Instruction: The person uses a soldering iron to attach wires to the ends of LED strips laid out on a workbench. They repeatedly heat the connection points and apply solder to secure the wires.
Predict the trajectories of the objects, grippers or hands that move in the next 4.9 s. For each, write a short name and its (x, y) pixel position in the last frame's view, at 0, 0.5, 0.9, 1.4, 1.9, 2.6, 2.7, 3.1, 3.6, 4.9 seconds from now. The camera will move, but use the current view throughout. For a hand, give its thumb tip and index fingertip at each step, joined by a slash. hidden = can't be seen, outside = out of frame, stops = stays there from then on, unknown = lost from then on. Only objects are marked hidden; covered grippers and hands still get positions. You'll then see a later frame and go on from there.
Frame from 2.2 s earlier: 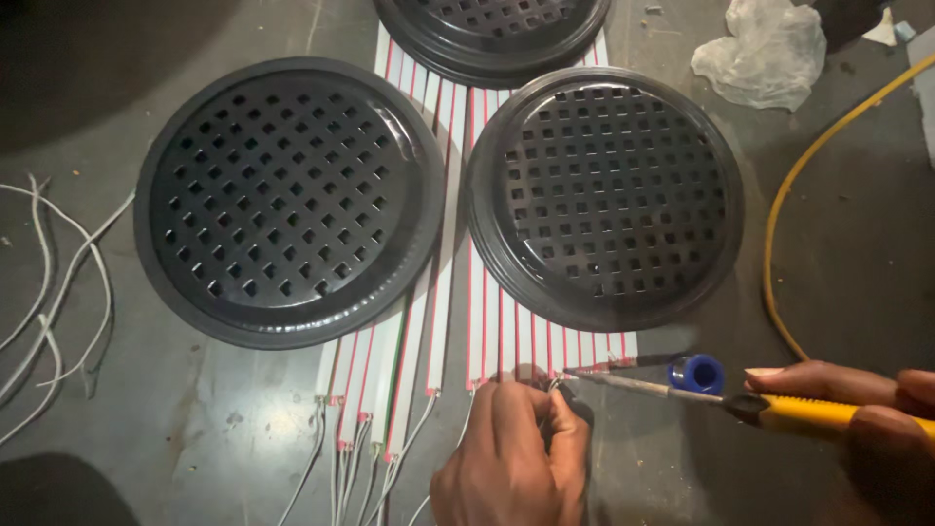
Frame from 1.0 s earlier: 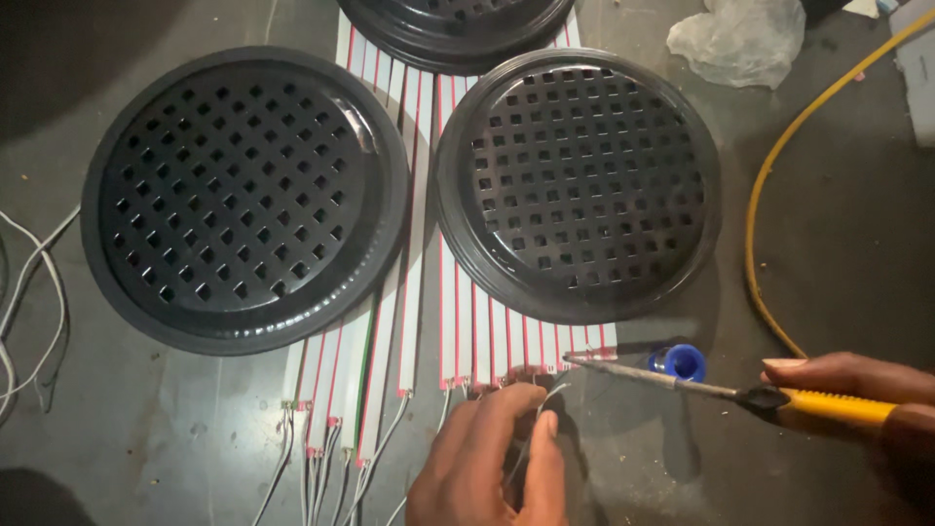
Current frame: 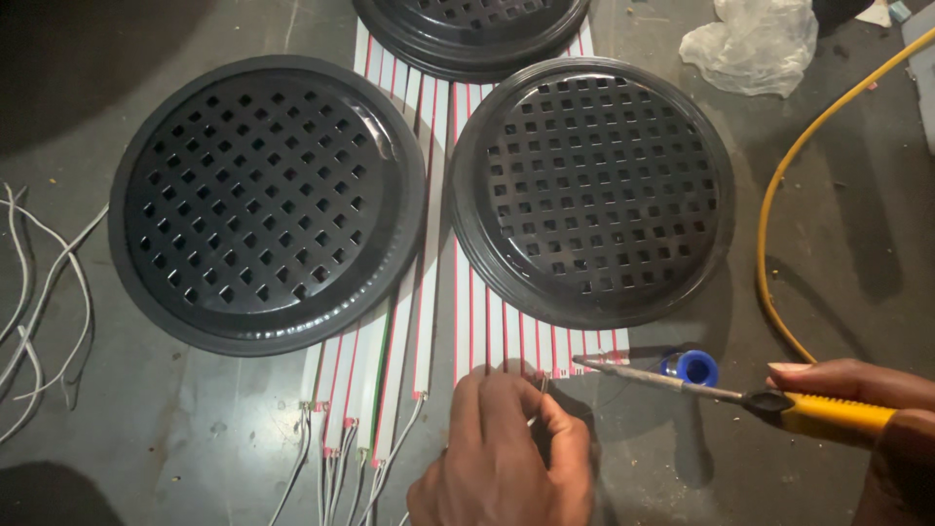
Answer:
yellow soldering iron: (811, 413) (824, 423) (828, 423) (828, 425) (832, 426) (829, 443) (821, 440) (812, 440) (817, 432) (772, 419)
left hand: (537, 404)/(517, 379) (534, 399)/(523, 396) (549, 409)/(531, 387) (542, 401)/(528, 398) (546, 413)/(530, 400) (552, 423)/(534, 407) (556, 412)/(536, 400) (554, 414)/(536, 405) (555, 424)/(533, 407) (545, 423)/(523, 386)
right hand: (890, 390)/(775, 376) (907, 383)/(796, 385) (897, 379)/(784, 391) (930, 393)/(800, 392) (932, 402)/(807, 397) (926, 406)/(800, 417) (914, 398)/(806, 415) (917, 403)/(796, 412) outside/(788, 398) (859, 391)/(797, 374)

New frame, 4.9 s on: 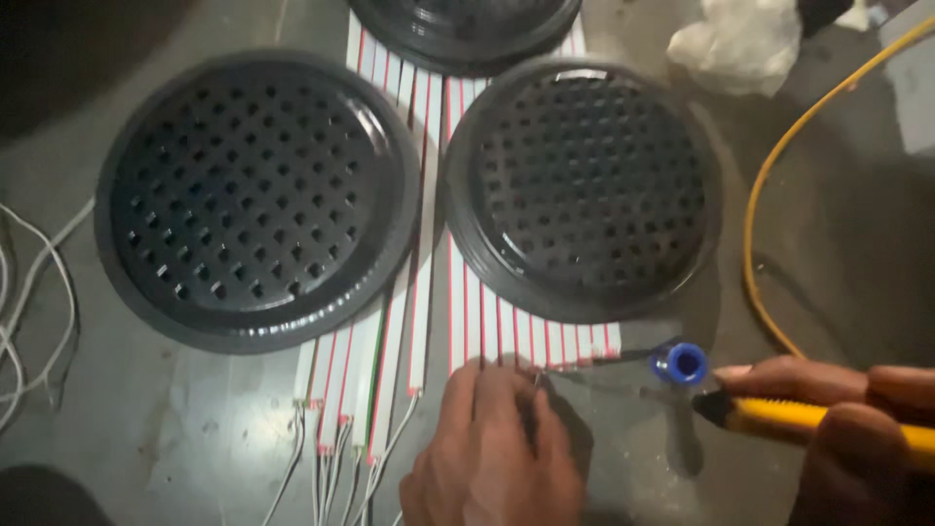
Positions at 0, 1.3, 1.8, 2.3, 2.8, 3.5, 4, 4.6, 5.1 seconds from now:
yellow soldering iron: (760, 415) (810, 431) (792, 423) (784, 407) (792, 405) (778, 378) (821, 410) (832, 420) (828, 441)
thin white wire: (536, 383) (545, 393) (543, 389) (547, 470) outside stops
thin white wire: (64, 272) (64, 272) (64, 272) (64, 272) (64, 272) (64, 272) (35, 226) (291, 408) (592, 461)
left hand: (539, 418)/(518, 382) (547, 404)/(527, 394) (545, 405)/(528, 394) (546, 408)/(531, 378) (535, 448)/(486, 454) (62, 336)/(88, 256) (92, 335)/(145, 300) (267, 397)/(271, 392) (566, 438)/(559, 440)
right hand: (843, 389)/(784, 372) (855, 422)/(933, 401) (832, 406)/(910, 385) (826, 388)/(907, 368) (850, 378)/(910, 364) (828, 352)/(828, 334) (873, 385)/(903, 370) (898, 400)/(925, 377) (899, 433)/(860, 424)

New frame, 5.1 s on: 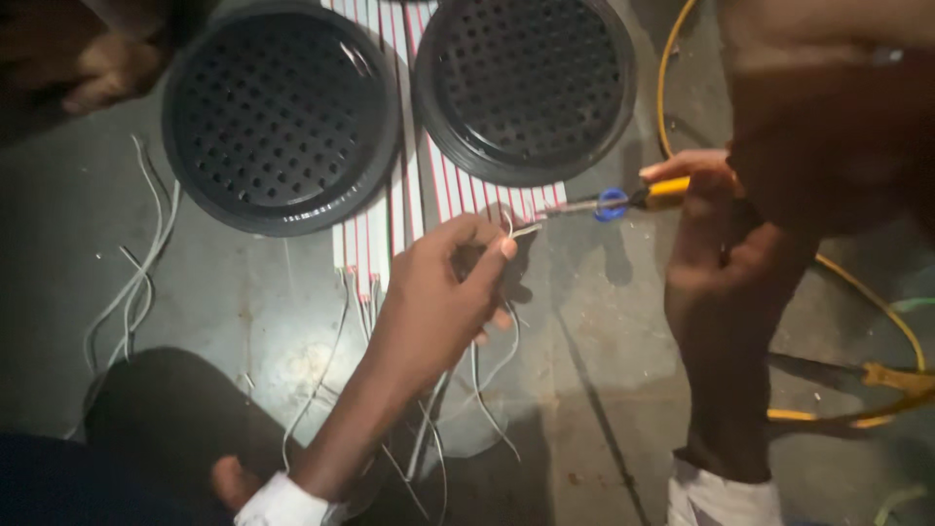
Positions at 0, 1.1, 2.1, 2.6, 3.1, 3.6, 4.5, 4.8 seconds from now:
yellow soldering iron: (669, 190) (662, 191) (669, 212) (661, 207) (659, 198) (669, 193) (649, 187) (652, 187)
thin white wire: (511, 234) (494, 233) (495, 259) (492, 249) (487, 238) (499, 244) (477, 219) (478, 220)
left hand: (508, 246)/(509, 257) (503, 243)/(493, 239) (507, 262)/(493, 260) (502, 257)/(491, 251) (499, 252)/(495, 253) (516, 268)/(504, 265) (497, 245)/(485, 246) (497, 248)/(486, 246)
right hand: (704, 165)/(693, 175) (696, 177)/(722, 178) (696, 218)/(679, 205) (688, 177)/(676, 192) (696, 168)/(692, 185) (704, 159)/(744, 153) (679, 145)/(707, 148) (682, 143)/(711, 145)

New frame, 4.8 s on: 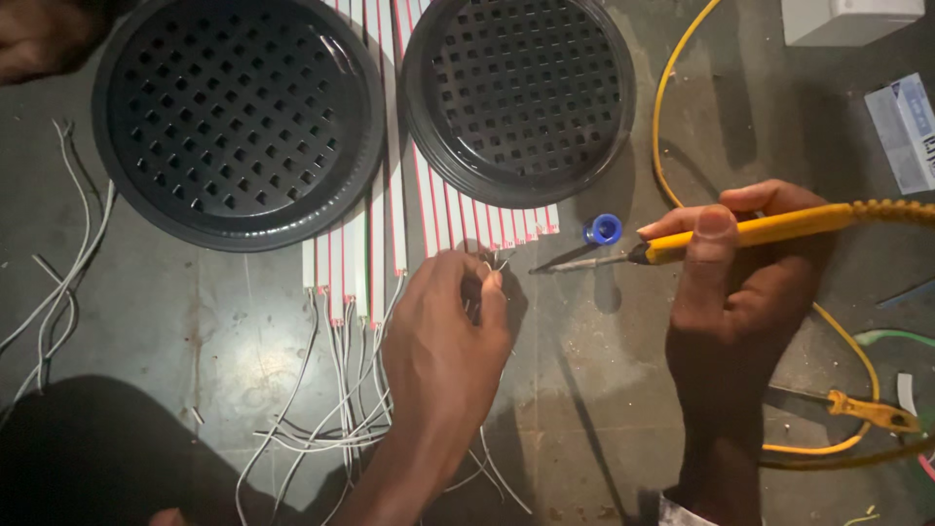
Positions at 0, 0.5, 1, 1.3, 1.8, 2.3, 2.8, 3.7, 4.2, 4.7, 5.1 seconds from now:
yellow soldering iron: (673, 247) (685, 245) (683, 241) (678, 241) (665, 242) (652, 240) stops
left hand: (494, 282)/(481, 277) (505, 281)/(487, 277) (505, 271)/(490, 277) (506, 271)/(493, 278) (509, 271)/(496, 279) (515, 272)/(505, 278) stops
right hand: (713, 210)/(736, 212) (729, 210)/(761, 207) (725, 216)/(761, 208) (721, 219)/(754, 212) (709, 221)/(742, 217) (692, 221)/(723, 215) (679, 221)/(714, 212) (686, 222)/(719, 215) stops

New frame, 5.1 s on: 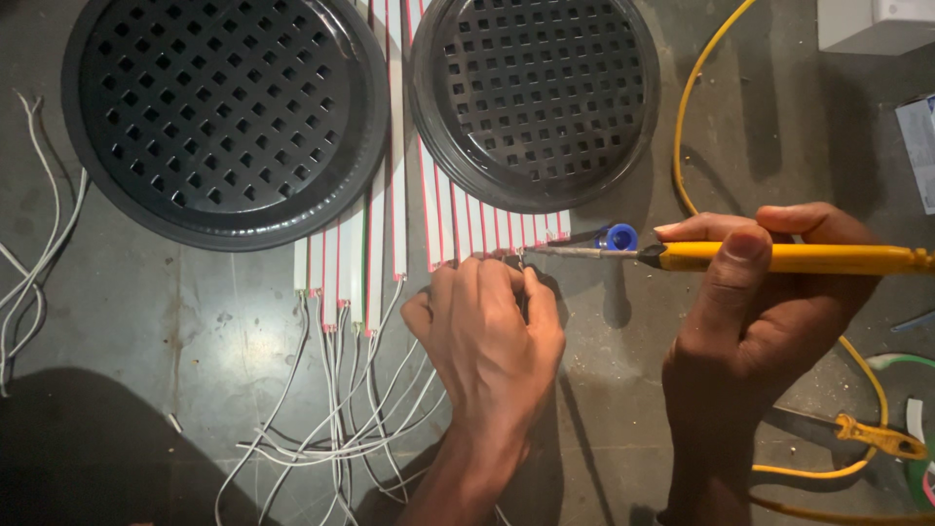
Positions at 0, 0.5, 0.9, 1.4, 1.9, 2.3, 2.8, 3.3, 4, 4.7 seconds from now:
yellow soldering iron: (688, 257) (689, 257) (684, 255) (684, 256) (692, 257) (691, 257) (694, 258) (698, 256) (708, 256) (719, 259)
thin white wire: (522, 263) (524, 263) (524, 263) (523, 264) (523, 263) (522, 263) (523, 265) (520, 263) (515, 257) (501, 417)
left hand: (531, 279)/(521, 294) (534, 278)/(521, 291) (534, 278)/(522, 293) (534, 276)/(522, 292) (534, 278)/(522, 293) (534, 278)/(522, 293) (535, 278)/(522, 293) (531, 277)/(518, 285) (515, 270)/(504, 272) (520, 268)/(508, 272)
right hand: (740, 243)/(774, 234) (740, 242)/(773, 233) (732, 242)/(769, 233) (732, 243)/(766, 234) (744, 247)/(778, 237) (741, 246)/(775, 237) (746, 245)/(779, 236) (751, 242)/(784, 235) (767, 254)/(796, 238) (778, 256)/(807, 239)

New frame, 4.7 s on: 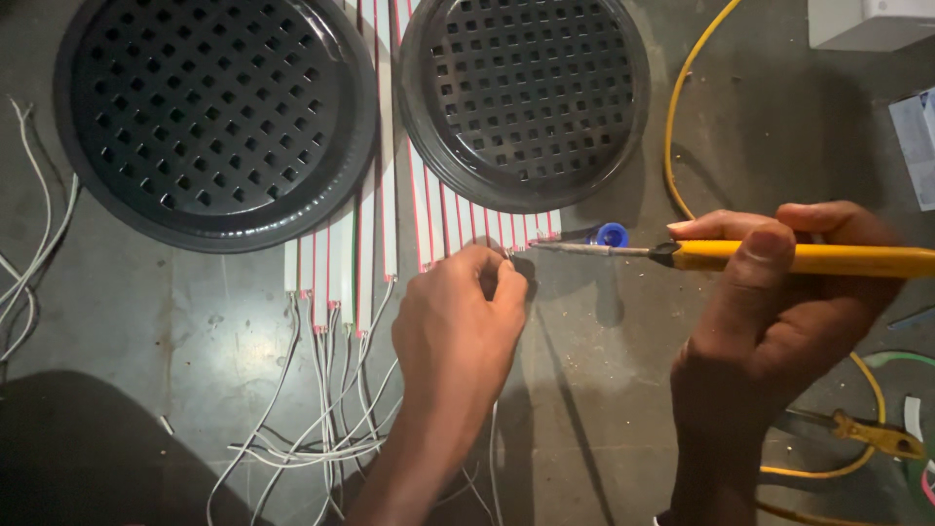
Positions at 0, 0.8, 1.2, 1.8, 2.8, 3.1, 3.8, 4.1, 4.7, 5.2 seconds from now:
yellow soldering iron: (704, 256) (712, 249) (712, 250) (714, 253) (729, 250) (727, 251) (721, 249) (720, 249) (719, 251) (716, 258)
thin white wire: (494, 416) (516, 374) (515, 369) (510, 436) (520, 432) (519, 436) (520, 420) (516, 420) (510, 408) (509, 400)
left hand: (511, 268)/(500, 272) (506, 267)/(497, 273) (512, 265)/(496, 279) (510, 262)/(495, 263) (523, 268)/(502, 257) (524, 270)/(505, 262) (515, 262)/(500, 249) (523, 270)/(500, 269) (509, 264)/(494, 259) (509, 263)/(492, 263)
right hand: (761, 252)/(790, 235) (766, 239)/(797, 233) (773, 240)/(802, 231) (775, 235)/(806, 230) (788, 234)/(818, 227) (788, 235)/(819, 228) (779, 235)/(814, 229) (779, 235)/(812, 225) (775, 244)/(810, 229) (774, 232)/(803, 209)

